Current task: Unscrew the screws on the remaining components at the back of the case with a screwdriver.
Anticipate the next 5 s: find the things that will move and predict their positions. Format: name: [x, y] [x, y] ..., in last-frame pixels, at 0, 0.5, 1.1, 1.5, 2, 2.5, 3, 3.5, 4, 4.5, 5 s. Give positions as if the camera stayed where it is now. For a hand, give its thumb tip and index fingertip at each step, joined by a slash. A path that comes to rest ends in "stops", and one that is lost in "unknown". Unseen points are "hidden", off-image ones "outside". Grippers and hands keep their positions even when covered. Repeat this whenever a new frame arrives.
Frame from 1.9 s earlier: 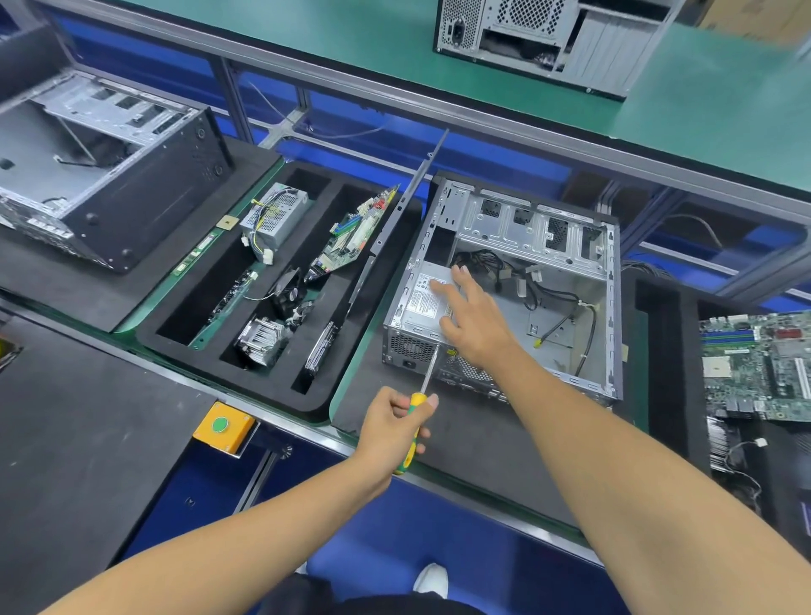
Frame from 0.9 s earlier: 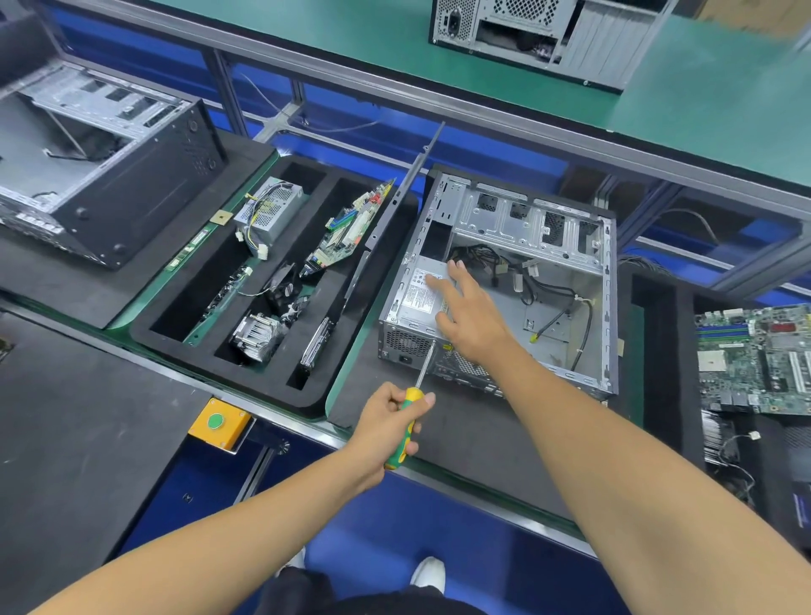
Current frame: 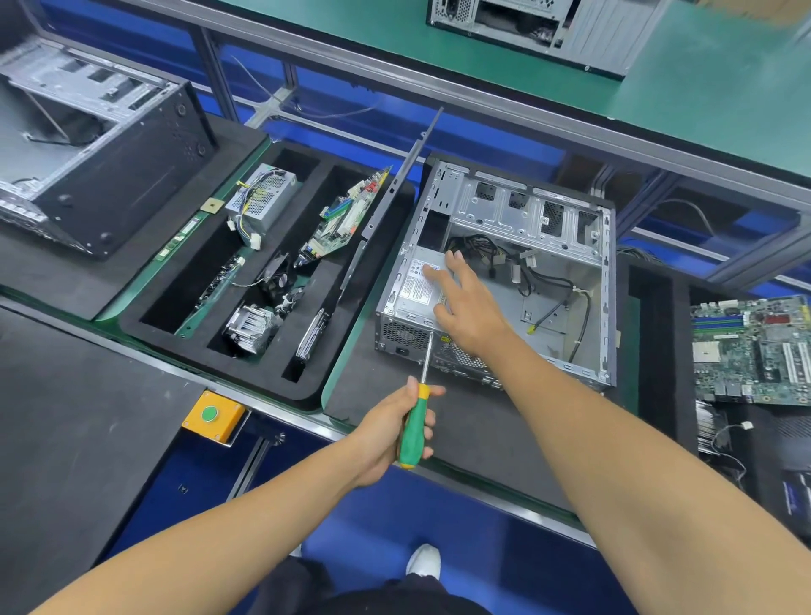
left hand: [416, 376]/[442, 394] [429, 384]/[409, 399] [413, 376]/[431, 398] [437, 391]/[406, 400] [407, 373]/[435, 398] [431, 387]/[410, 400] [413, 374]/[438, 395] [420, 384]/[417, 401] [428, 388]/[407, 397] [404, 379]/[429, 401] [419, 384]/[418, 405]

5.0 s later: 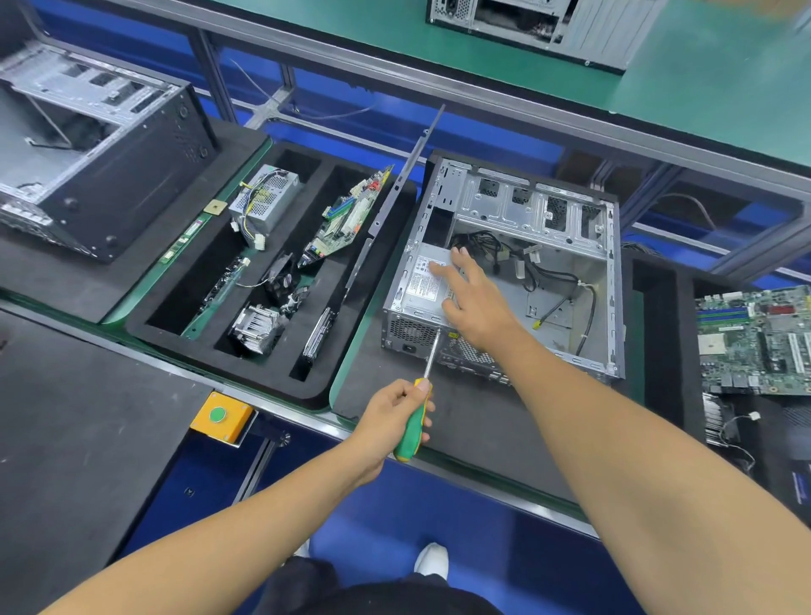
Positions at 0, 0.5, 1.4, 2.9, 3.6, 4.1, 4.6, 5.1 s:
green and yellow screwdriver: [421, 393] [416, 390] [420, 392] [411, 387] [416, 406] [506, 438] [520, 444] [490, 431]
left hand: [429, 380]/[427, 401] [434, 388]/[416, 396] [419, 370]/[436, 390] [405, 375]/[412, 384] [415, 395]/[416, 405] [505, 430]/[504, 438] [520, 436]/[519, 442] [493, 422]/[492, 427]
right hand: [452, 297]/[437, 266] [451, 297]/[437, 266] [452, 301]/[442, 282] [431, 335]/[425, 334] [522, 403]/[506, 398] [662, 476]/[653, 482] [652, 466]/[659, 472] [668, 395]/[659, 387]

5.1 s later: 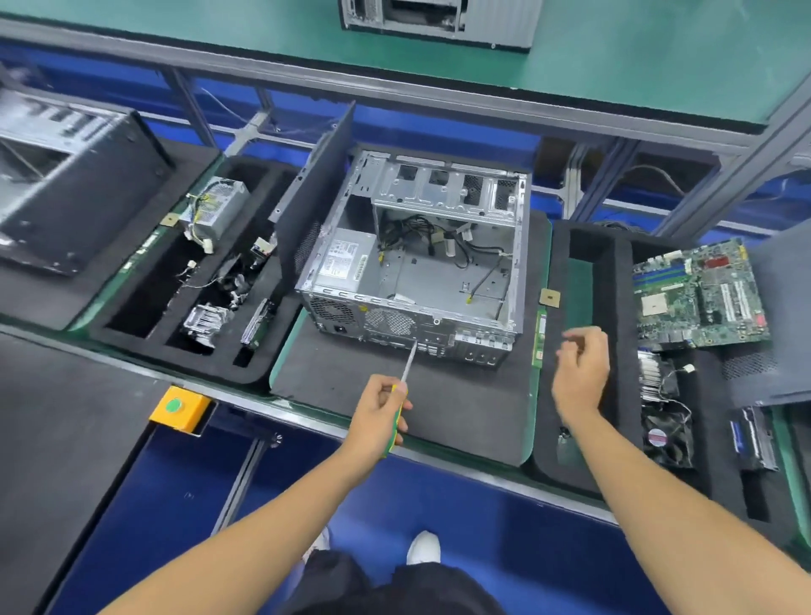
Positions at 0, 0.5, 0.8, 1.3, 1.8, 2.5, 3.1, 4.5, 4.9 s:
green and yellow screwdriver: [400, 396] [316, 358] [298, 355] [302, 355] [303, 352] [294, 354] [298, 359] [285, 352] [291, 353]
left hand: [402, 387]/[403, 392] [313, 343]/[316, 320] [294, 339]/[297, 317] [298, 341]/[303, 318] [298, 341]/[302, 318] [295, 333]/[308, 325] [300, 332]/[306, 343] [280, 289]/[305, 294] [286, 295]/[308, 293]
right hand: [572, 348]/[563, 342] [379, 301]/[367, 270] [371, 311]/[339, 268] [369, 308]/[338, 266] [368, 307]/[336, 267] [370, 306]/[337, 268] [297, 372]/[265, 392] [286, 360]/[261, 359] [280, 367]/[274, 366]

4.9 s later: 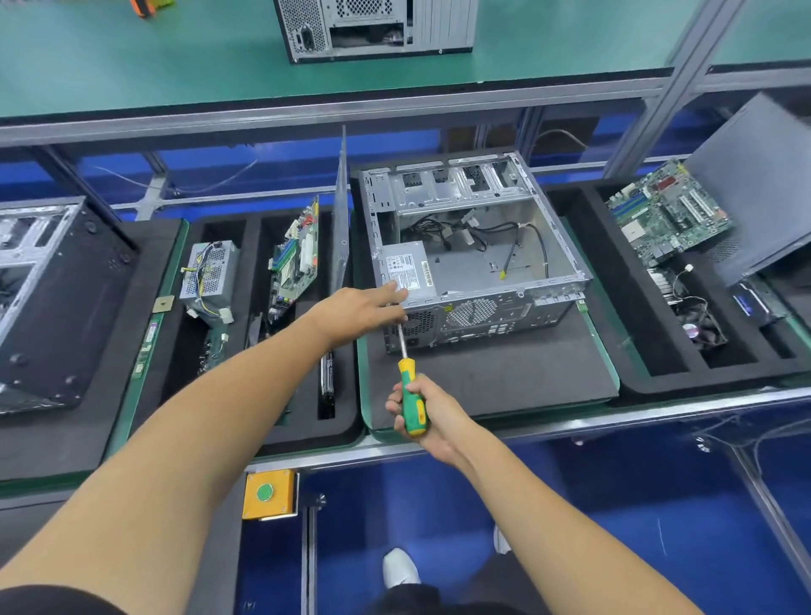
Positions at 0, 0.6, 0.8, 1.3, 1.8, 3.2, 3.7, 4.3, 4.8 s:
left hand: [370, 322]/[395, 312] [369, 321]/[393, 313] [384, 319]/[394, 313] [382, 321]/[394, 316] [377, 321]/[395, 314] [379, 305]/[396, 302] [388, 302]/[399, 304] [394, 306]/[397, 306] [387, 320]/[395, 299]
right hand: [403, 390]/[396, 391] [414, 388]/[390, 395] [403, 388]/[390, 394] [403, 380]/[387, 388] [403, 377]/[391, 382] [400, 383]/[401, 384] [410, 377]/[391, 383] [391, 379]/[408, 379] [405, 375]/[403, 376]

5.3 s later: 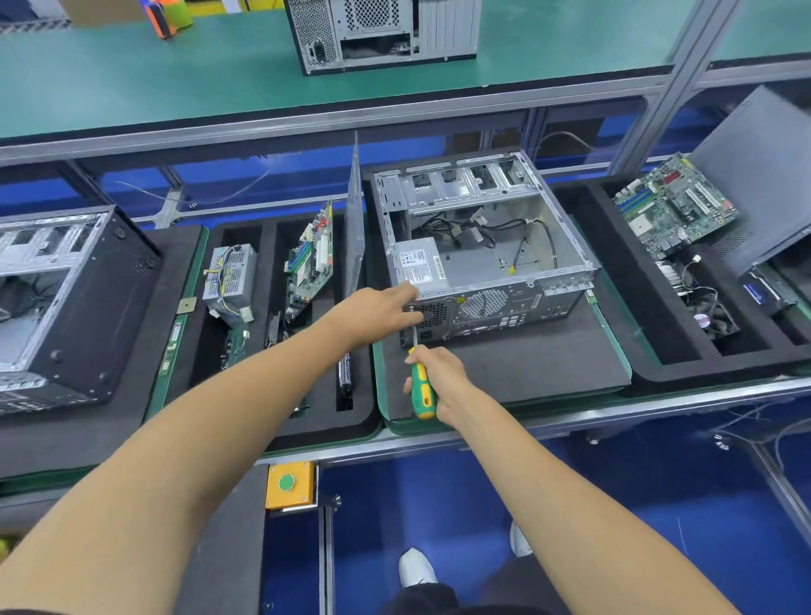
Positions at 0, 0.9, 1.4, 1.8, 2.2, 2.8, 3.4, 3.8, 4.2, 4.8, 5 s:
green and yellow screwdriver: [418, 363] [424, 359] [428, 360] [423, 363] [426, 362] [443, 387] [431, 384] [419, 384] [414, 385] [440, 376] [422, 379]
left hand: [382, 319]/[414, 308] [385, 310]/[412, 302] [400, 302]/[410, 299] [401, 286]/[403, 293] [406, 287]/[409, 294] [409, 321]/[401, 320] [417, 354]/[431, 365] [404, 360]/[420, 364] [409, 359]/[426, 365] [447, 378]/[447, 368] [434, 376]/[431, 372]
right hand: [406, 361]/[415, 361] [423, 363]/[404, 375] [413, 373]/[429, 370] [422, 367]/[411, 371] [419, 366]/[426, 368] [436, 391]/[441, 391] [428, 385]/[434, 386] [425, 382]/[428, 391] [423, 384]/[426, 392] [449, 380]/[423, 372] [453, 378]/[434, 369]

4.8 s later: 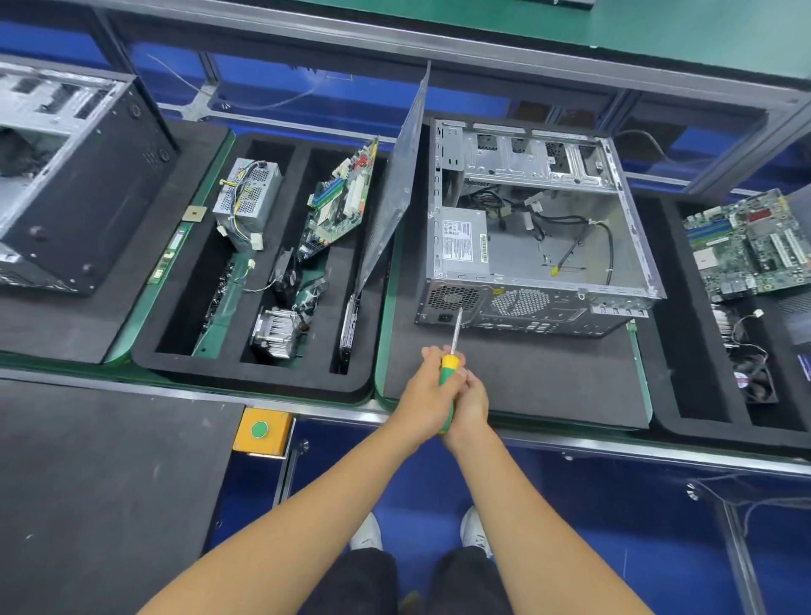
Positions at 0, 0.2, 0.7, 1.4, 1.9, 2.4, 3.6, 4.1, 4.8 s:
green and yellow screwdriver: [450, 366] [430, 365] [417, 371] [413, 367] [412, 365] [413, 366] [419, 367] stops
left hand: [458, 372]/[460, 360] [445, 366]/[443, 361] [426, 363]/[425, 366] [420, 360]/[420, 360] [420, 360]/[421, 353] [425, 362]/[412, 363] [429, 364]/[415, 373] [416, 356]/[427, 373] [424, 365]/[420, 380]
right hand: [457, 373]/[432, 357] [462, 372]/[445, 356] [474, 241]/[485, 261] [463, 231]/[470, 250] [465, 230]/[472, 248] [463, 231]/[468, 248] [462, 231]/[471, 247] [467, 230]/[474, 245] [492, 242]/[494, 260]

